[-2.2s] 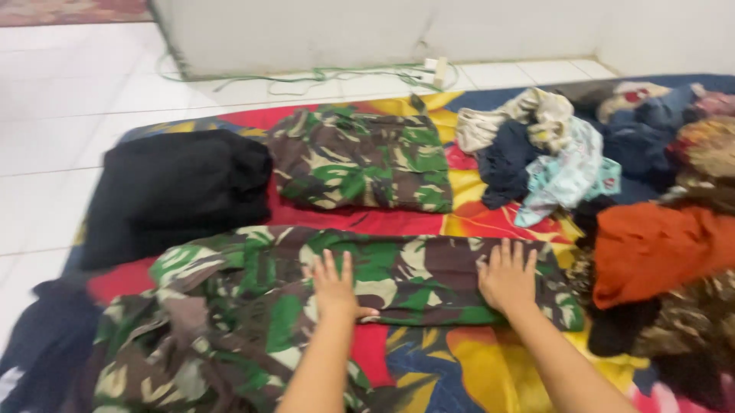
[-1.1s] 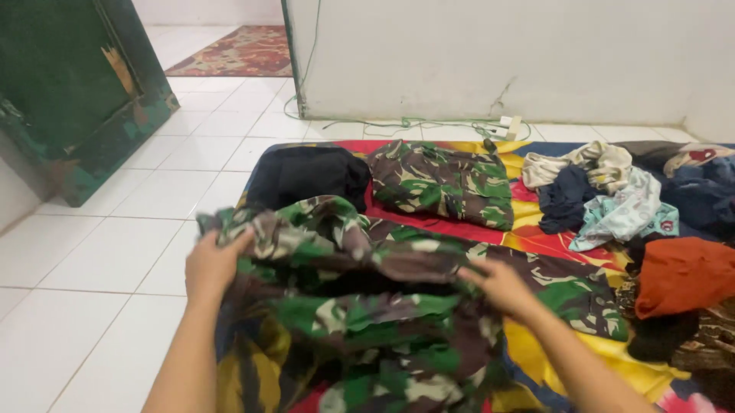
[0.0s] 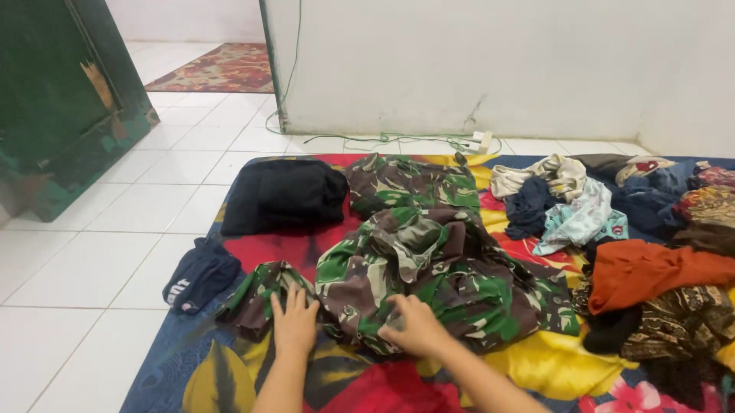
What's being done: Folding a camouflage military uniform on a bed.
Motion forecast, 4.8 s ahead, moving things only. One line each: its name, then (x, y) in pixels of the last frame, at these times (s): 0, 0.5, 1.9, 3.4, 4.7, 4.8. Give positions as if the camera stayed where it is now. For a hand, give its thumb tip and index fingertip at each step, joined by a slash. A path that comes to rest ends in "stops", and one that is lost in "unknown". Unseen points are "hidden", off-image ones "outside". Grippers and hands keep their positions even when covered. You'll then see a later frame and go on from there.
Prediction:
camouflage military shirt: (413, 281) (417, 286) (480, 191) (462, 230) (461, 221) (462, 221)
left hand: (314, 322)/(315, 301) (362, 257)/(363, 269) (440, 21)/(429, 52) (351, 123)/(343, 129) (281, 96)/(278, 84) (276, 99)/(267, 105)
right hand: (381, 332)/(384, 303) (408, 244)/(419, 240) (725, 41)/(709, 27) (625, 99)/(637, 84) (728, 167)/(729, 151) outside

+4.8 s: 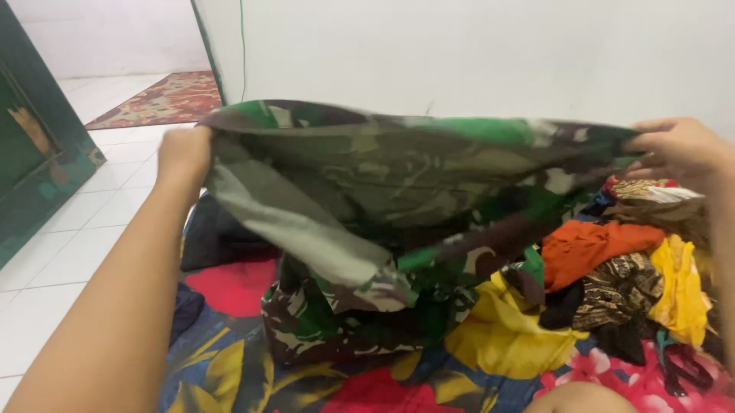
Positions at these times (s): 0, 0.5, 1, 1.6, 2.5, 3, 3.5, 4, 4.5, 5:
camouflage military shirt: (396, 224) (398, 312) (372, 67) (401, 256) (381, 238) (409, 189) (327, 45) (330, 245) (340, 267) (343, 263)
left hand: (207, 132)/(200, 138) (265, 269)/(249, 263) (126, 20)/(118, 16) (471, 334)/(470, 314) (251, 256)/(270, 237) (252, 97)/(274, 108) (85, 27)/outside (222, 340)/(216, 344) (300, 349)/(307, 332) (265, 319)/(247, 295)
right hand: (631, 145)/(621, 136) (504, 274)/(511, 283) (495, 120)/(499, 123) (523, 222)/(528, 206) (554, 281)/(538, 275) (530, 79)/(536, 74) (506, 44)/(508, 43) (477, 296)/(467, 292) (465, 300)/(453, 298) (420, 291)/(420, 272)

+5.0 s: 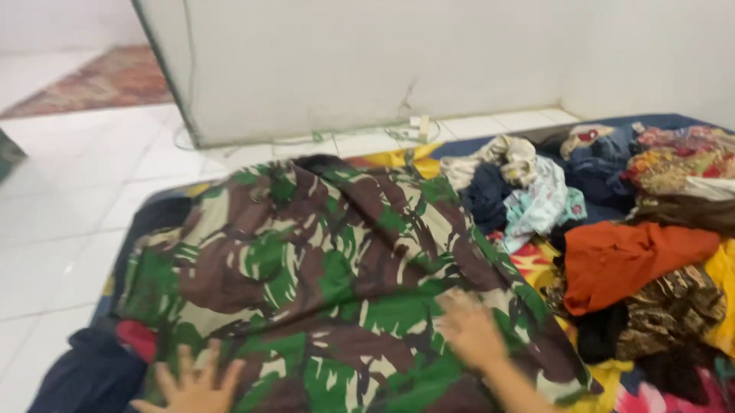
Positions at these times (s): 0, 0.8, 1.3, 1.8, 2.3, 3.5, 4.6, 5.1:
camouflage military shirt: (345, 293) (350, 295) (346, 275) (353, 270) (350, 288) (349, 309) (339, 261) (344, 258)
left hand: (246, 366)/(221, 338) (235, 362)/(211, 336) (289, 271)/(279, 252) (286, 265)/(277, 240) (280, 344)/(266, 311) outside (296, 269)/(294, 263) (296, 336)/(285, 292)
right hand: (443, 323)/(441, 296) (456, 305)/(451, 281) (418, 235)/(426, 210) (462, 247)/(467, 229) (448, 309)/(453, 283) (583, 402)/(565, 393) (317, 288)/(326, 262) (519, 281)/(512, 261)

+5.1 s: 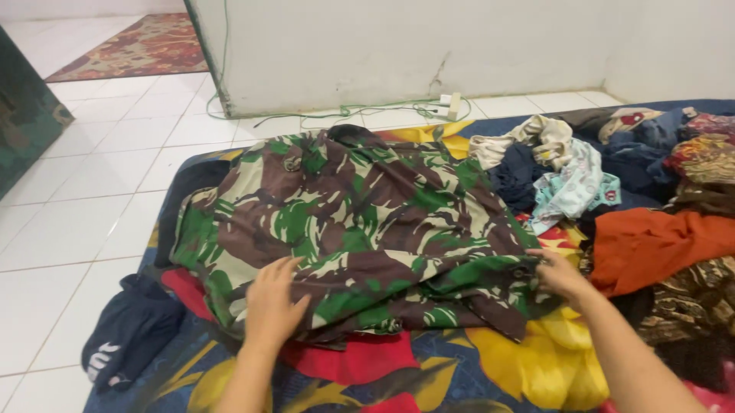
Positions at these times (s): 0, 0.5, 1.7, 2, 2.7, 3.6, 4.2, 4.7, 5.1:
camouflage military shirt: (362, 235) (373, 246) (359, 243) (358, 245) (355, 252) (334, 249) (335, 254) stops
left hand: (316, 303)/(307, 262) (276, 306)/(286, 285) (243, 327)/(265, 296) (344, 309)/(339, 285) (357, 338)/(372, 310) (414, 327)/(409, 298) stops
right hand: (532, 268)/(526, 248) (520, 231)/(514, 209) (500, 300)/(518, 305) (507, 308)/(522, 295) (538, 281)/(554, 271) (571, 247)/(569, 255) (545, 239)/(547, 242) (556, 311)/(551, 292) (559, 305)/(553, 280)

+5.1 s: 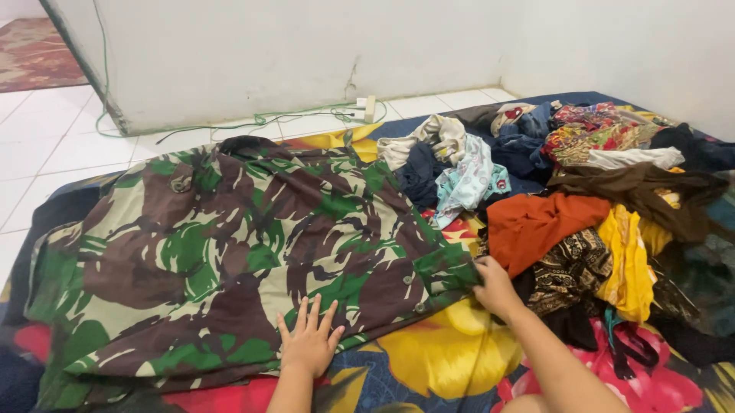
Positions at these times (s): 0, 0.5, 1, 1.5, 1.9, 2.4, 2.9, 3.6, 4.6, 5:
camouflage military shirt: (253, 270) (258, 272) (264, 259) (274, 255) (263, 254) (281, 332) (288, 320) (291, 298) (297, 298) (286, 297)
left hand: (341, 328)/(334, 300) (338, 326)/(331, 298) (251, 333)/(233, 303) (147, 374)/(112, 344) (101, 399)/(72, 391) outside outside (295, 353)/(287, 334) (238, 306)/(220, 283) (242, 301)/(218, 270)
right hand: (470, 287)/(463, 265) (503, 282)/(492, 276) (324, 310)/(320, 284) (388, 287)/(379, 261) (410, 301)/(383, 286) (439, 366)/(422, 362) (229, 385)/(239, 369) (299, 346)/(287, 318) (348, 249)/(350, 246) (300, 278)/(300, 251)

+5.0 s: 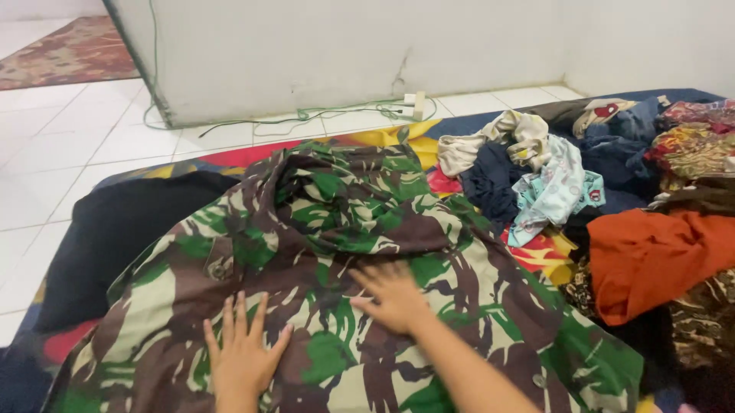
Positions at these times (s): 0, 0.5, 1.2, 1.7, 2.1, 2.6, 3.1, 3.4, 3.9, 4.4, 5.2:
camouflage military shirt: (339, 327) (335, 322) (333, 314) (339, 308) (353, 304) (332, 297) (343, 320) (364, 373) (350, 379) (356, 367) (341, 373)
left hand: (289, 329)/(263, 292) (287, 327)/(261, 290) (286, 326)/(262, 293) (285, 329)/(262, 297) (205, 257)/(171, 255) (89, 252)/(86, 261) unknown
right hand: (355, 303)/(354, 270) (447, 237)/(450, 215) (462, 204)/(480, 203) (520, 164)/(531, 167) (531, 146)/(524, 160) (557, 147)/(569, 160) (629, 176)/(623, 177) (604, 248)/(596, 253) (538, 275)/(531, 262) (544, 269)/(557, 267) (360, 306)/(373, 300)

